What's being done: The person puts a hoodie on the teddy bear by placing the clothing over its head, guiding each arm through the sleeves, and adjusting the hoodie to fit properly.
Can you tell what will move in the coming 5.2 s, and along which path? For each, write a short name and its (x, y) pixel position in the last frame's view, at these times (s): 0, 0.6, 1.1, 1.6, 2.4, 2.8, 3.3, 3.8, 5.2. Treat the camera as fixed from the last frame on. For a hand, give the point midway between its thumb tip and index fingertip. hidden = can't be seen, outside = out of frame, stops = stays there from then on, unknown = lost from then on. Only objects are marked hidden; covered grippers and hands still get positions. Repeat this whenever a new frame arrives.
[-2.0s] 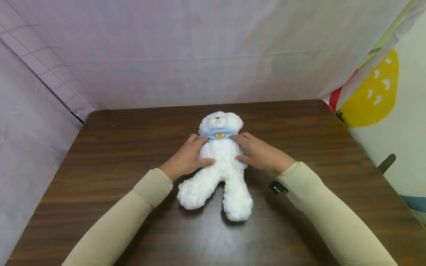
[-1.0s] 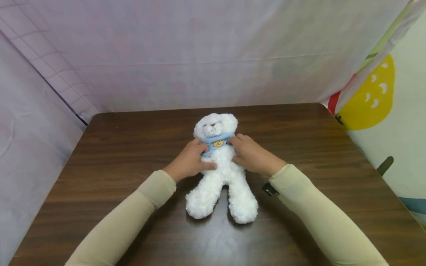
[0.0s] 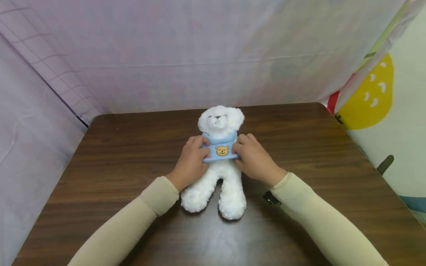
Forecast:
left hand: (212, 159) (211, 159) (214, 153) (211, 145) (209, 154) (207, 154) (201, 153) (208, 158) (194, 148)
right hand: (242, 156) (246, 156) (234, 154) (234, 154) (233, 155) (233, 155) (234, 155) (233, 156) (236, 159)

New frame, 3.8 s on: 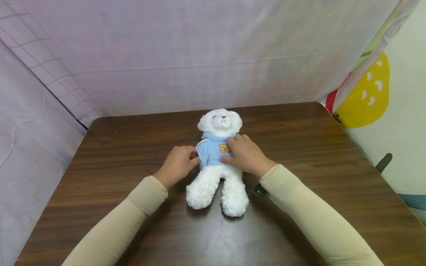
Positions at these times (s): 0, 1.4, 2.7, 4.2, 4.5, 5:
white teddy bear: (219, 160) (218, 159) (212, 158) stops
left hand: (206, 158) (192, 148) (192, 149) (213, 154) stops
right hand: (230, 156) (233, 159) (224, 159) (235, 147) stops

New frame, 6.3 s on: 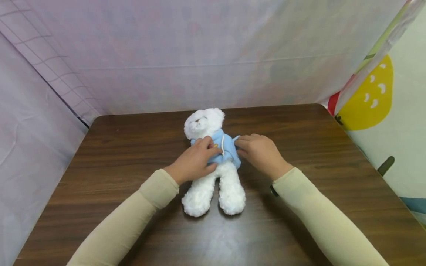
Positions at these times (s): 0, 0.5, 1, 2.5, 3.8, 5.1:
left hand: (225, 157) (226, 157) (215, 162) (226, 160) (221, 166) (225, 168)
right hand: (241, 147) (241, 148) (246, 139) (243, 151) (263, 137) (248, 147)

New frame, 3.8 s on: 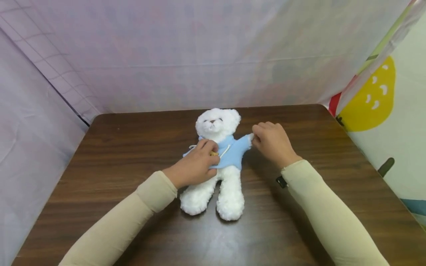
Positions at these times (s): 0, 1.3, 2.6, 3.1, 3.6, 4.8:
light blue toy hoodie: (224, 152) (225, 152) (216, 151) (215, 151) (212, 151) (222, 154)
left hand: (221, 166) (225, 169) (201, 152) (203, 149) (195, 149) (220, 143)
right hand: (264, 138) (249, 148) (229, 157) (226, 157) (232, 154) (238, 142)

